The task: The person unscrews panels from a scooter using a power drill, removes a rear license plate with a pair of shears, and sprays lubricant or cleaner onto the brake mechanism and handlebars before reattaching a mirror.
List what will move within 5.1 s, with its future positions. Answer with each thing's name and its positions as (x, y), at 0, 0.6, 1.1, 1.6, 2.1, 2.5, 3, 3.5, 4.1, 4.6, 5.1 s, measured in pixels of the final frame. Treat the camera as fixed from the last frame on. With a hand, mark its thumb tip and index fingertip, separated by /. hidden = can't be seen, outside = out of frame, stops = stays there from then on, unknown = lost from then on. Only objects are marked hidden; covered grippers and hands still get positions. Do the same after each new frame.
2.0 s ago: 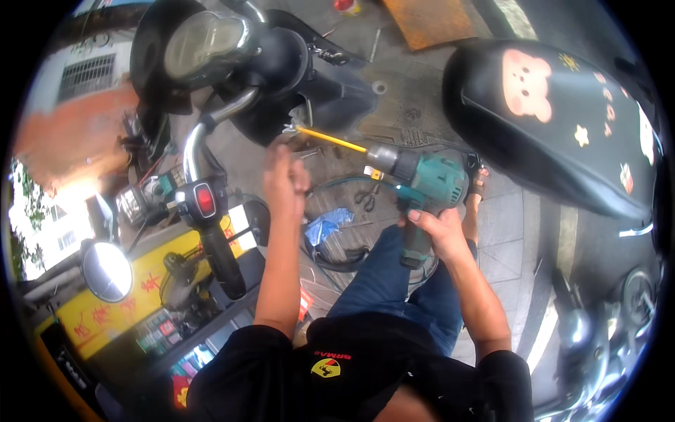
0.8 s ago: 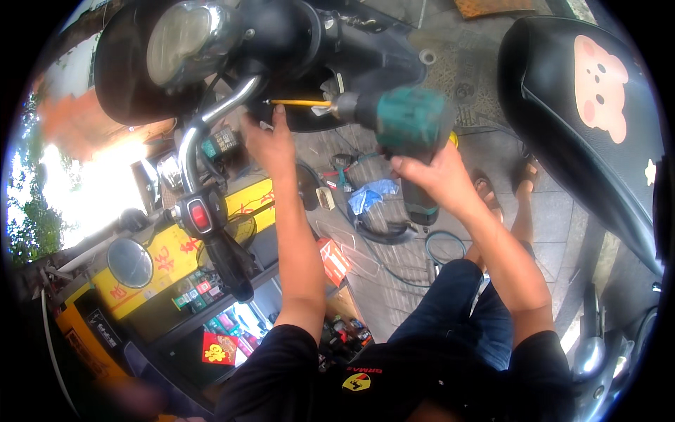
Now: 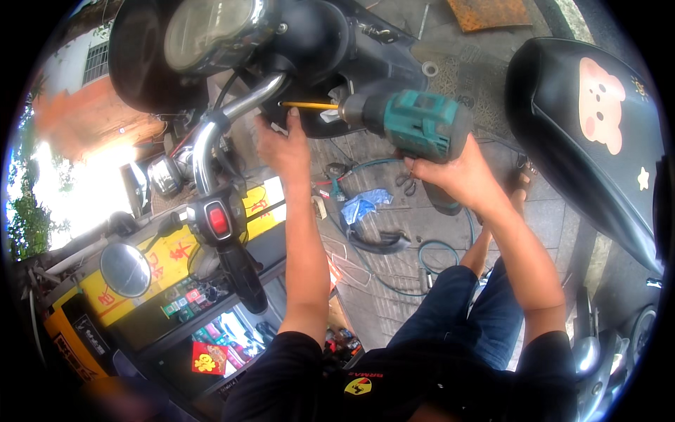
teal cordless drill with yellow bit: (422, 127) (497, 151) (586, 131) (592, 86) (570, 63) (554, 63) (456, 26) (425, 23) (420, 22) (404, 17) (574, 218)
left hand: (294, 111)/(270, 110) (303, 150)/(304, 147) (401, 41)/(404, 31) outside (369, 2)/outside (353, 1)/outside (362, 152)/(373, 151) (294, 132)/(270, 131) (301, 128)/(281, 125) (291, 133)/(273, 131) (286, 108)/(259, 108)
right hand: (413, 163)/(409, 135) (484, 187)/(476, 155) (577, 166)/(566, 132) (596, 115)/(574, 81) (568, 89)/(548, 69) (551, 87)/(532, 71) (448, 44)/(431, 38) (420, 47)/(409, 31) (418, 45)/(408, 34) (428, 50)/(419, 28) (566, 275)/(562, 227)

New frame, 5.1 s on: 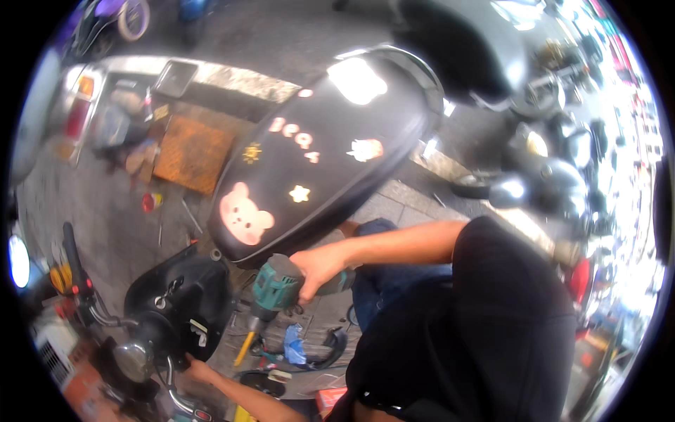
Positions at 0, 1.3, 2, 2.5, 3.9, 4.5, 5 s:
teal cordless drill with yellow bit: (277, 287) (519, 70) outside outside (283, 93) (217, 123) (211, 176)
left hand: (185, 352)/(175, 363) (305, 15)/(285, 35) (377, 17)/(356, 37) (366, 20)/(351, 40) (272, 87)/(277, 91) (201, 114)/(205, 122) (195, 166)/(201, 178)
right hand: (307, 303)/(280, 295) (524, 81)/(522, 80) outside outside (254, 146)/(256, 148) (153, 190)/(156, 190) (166, 231)/(173, 233)

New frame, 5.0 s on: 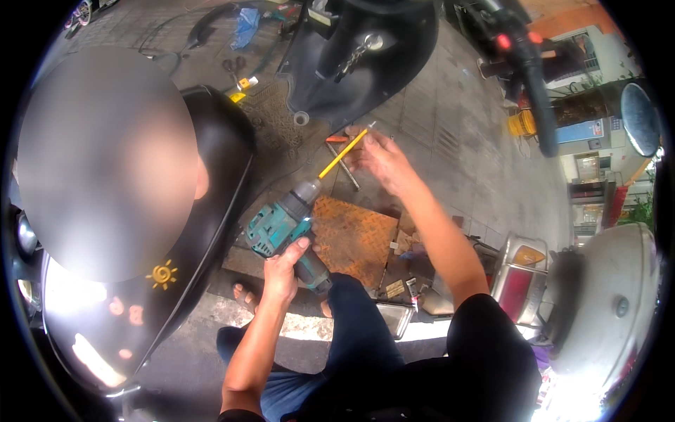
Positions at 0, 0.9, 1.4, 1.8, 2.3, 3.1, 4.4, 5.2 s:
teal cordless drill with yellow bit: (280, 227) (328, 145) (342, 147) (332, 139) (341, 144) (345, 134) (239, 243) (232, 274)
left hand: (307, 242)/(302, 222) (345, 155)/(339, 145) (356, 156)/(350, 148) (348, 148)/(346, 140) (354, 155)/(349, 147) (354, 147)/(349, 140) (259, 250)/(248, 238) (251, 272)/(234, 261)
right hand: (363, 139)/(353, 137) (375, 84)/(388, 72) (379, 87)/(392, 80) (382, 88)/(394, 81) (379, 87)/(393, 78) (380, 87)/(395, 80) (291, 200)/(290, 197) (259, 218)/(257, 218)

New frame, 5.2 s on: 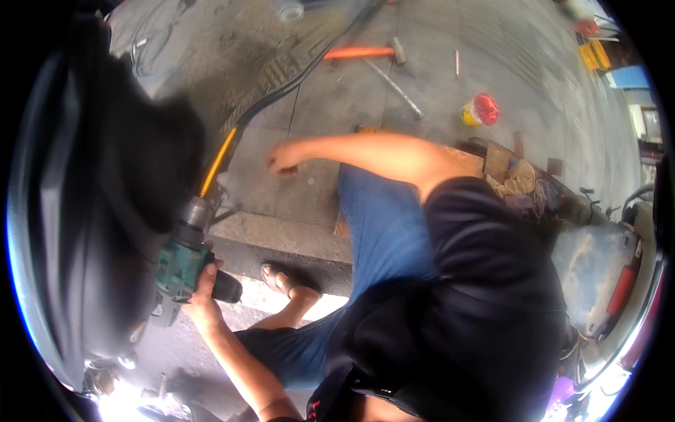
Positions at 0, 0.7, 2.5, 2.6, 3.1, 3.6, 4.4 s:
teal cordless drill with yellow bit: (185, 269) (251, 141) (320, 74) (320, 76) (323, 77) (326, 75) (321, 66)
left hand: (212, 266)/(194, 246) (285, 152)/(266, 135) (343, 78)/(340, 71) (342, 78)/(341, 73) (346, 81)/(345, 75) (349, 79)/(346, 73) (348, 70)/(347, 69)
right hand: (272, 172)/(272, 173) (339, 44)/(332, 47) outside stops

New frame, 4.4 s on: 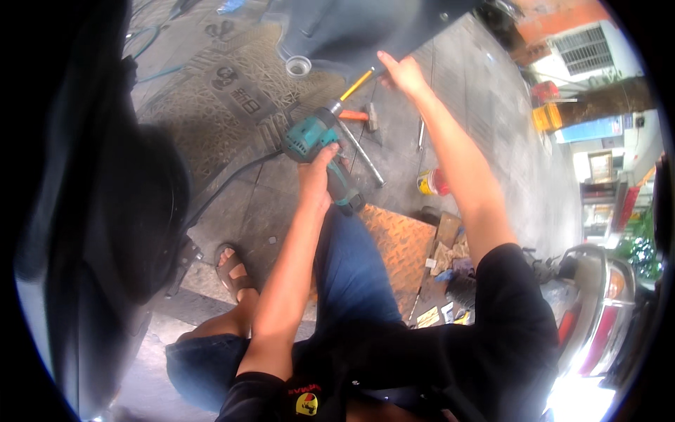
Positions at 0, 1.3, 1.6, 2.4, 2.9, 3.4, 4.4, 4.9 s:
teal cordless drill with yellow bit: (311, 137) (367, 174) (368, 179) (374, 187) (282, 280) outside hidden hidden
small dark ring: hidden (213, 73) (261, 95) (309, 261) stops
left hand: (338, 148)/(334, 143) (230, 80)/(213, 57) (296, 109)/(285, 89) (305, 173)/(297, 150) (264, 357)/(249, 338) outside (105, 353)/(90, 351) (97, 335)/(88, 327)
right hand: (379, 55)/(383, 69) (372, 188)/(382, 179) (374, 192)/(384, 183) (375, 195)/(376, 185) (306, 303)/(282, 275) outside unknown

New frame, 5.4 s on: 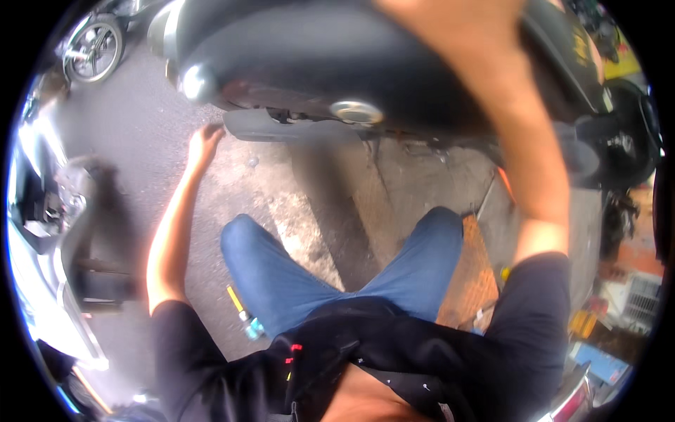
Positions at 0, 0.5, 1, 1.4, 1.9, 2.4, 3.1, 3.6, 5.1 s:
left hand: (220, 131)/(216, 125) (458, 206)/(480, 201) unknown

